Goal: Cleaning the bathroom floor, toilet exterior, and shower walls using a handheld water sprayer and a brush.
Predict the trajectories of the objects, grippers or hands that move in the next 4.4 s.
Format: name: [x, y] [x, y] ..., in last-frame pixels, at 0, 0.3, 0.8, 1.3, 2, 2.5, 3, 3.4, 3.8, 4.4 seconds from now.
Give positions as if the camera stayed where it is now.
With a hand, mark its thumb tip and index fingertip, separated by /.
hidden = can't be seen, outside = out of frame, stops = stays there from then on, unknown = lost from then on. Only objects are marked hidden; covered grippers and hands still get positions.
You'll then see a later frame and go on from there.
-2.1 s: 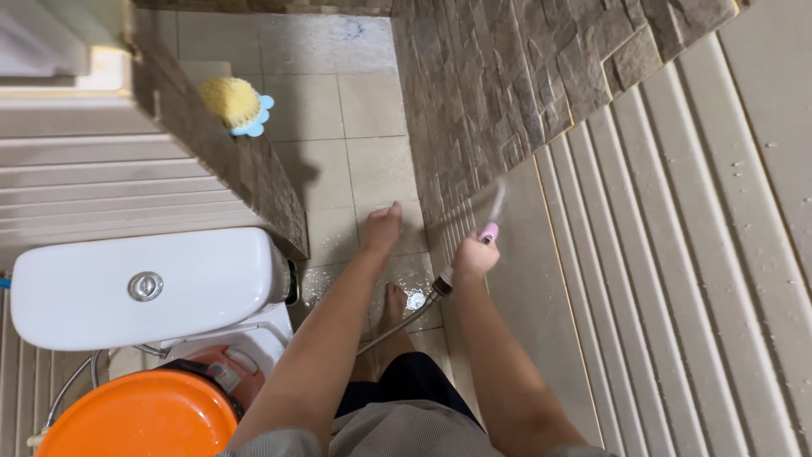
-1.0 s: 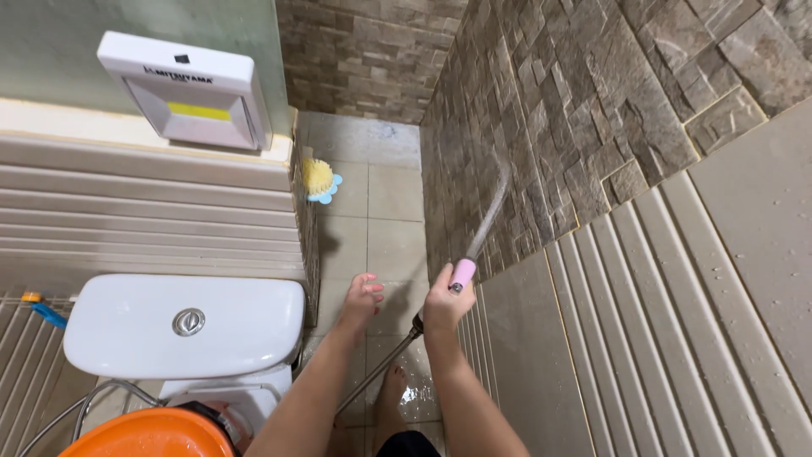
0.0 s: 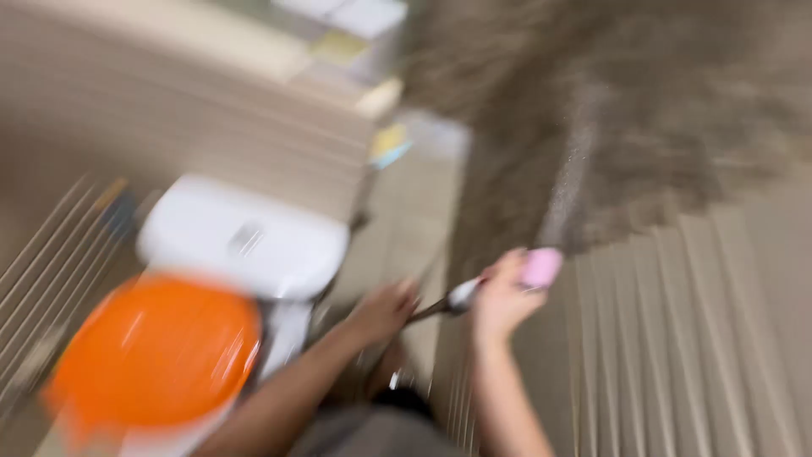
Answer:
pink handheld water sprayer with metal hose: [507, 279] [581, 284] [382, 296] [319, 330] [136, 370] [156, 356] [162, 309] [172, 317] [272, 360] [375, 323]
bucket with orange lid: [157, 355] [157, 355] [248, 253] [188, 272] outside [54, 379] stops
left hand: [416, 300]/[409, 298] [265, 258]/[250, 235] [201, 288]/[202, 301] [145, 282]/[144, 276] outside [20, 407]/[19, 417] [123, 410]/[94, 392] [126, 328]/[130, 322] [248, 312]/[247, 319] [357, 203]/[367, 222]
right hand: [519, 250]/[511, 261] [588, 254]/[587, 261] [360, 287]/[372, 296] [288, 325]/[301, 332] [112, 363]/[123, 373] [142, 350]/[146, 354] [151, 294]/[156, 302] [163, 298]/[164, 308] [262, 336]/[261, 348] [360, 292]/[364, 307]

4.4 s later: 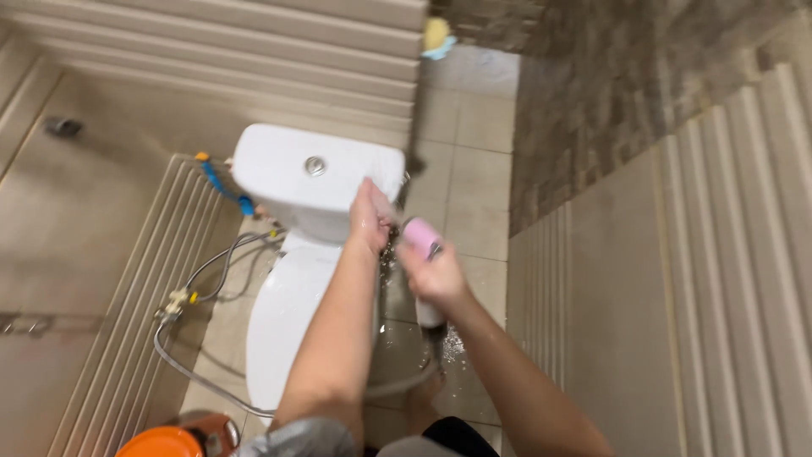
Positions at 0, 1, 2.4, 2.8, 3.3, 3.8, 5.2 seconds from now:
pink handheld water sprayer with metal hose: [428, 269] [545, 129] [524, 178] [516, 224] [498, 255] [404, 246] [46, 76]
left hand: [366, 183]/[381, 196] [424, 187]/[402, 207] [535, 184]/[529, 183] [523, 229]/[516, 224] [508, 256]/[498, 259] [414, 238]/[408, 234] [280, 382]/[268, 377]
right hand: [403, 247]/[412, 259] [565, 110]/[565, 117] [577, 132]/[563, 142] [578, 209]/[571, 206] [518, 219]/[504, 215] [389, 238]/[389, 237] [23, 75]/[24, 61]

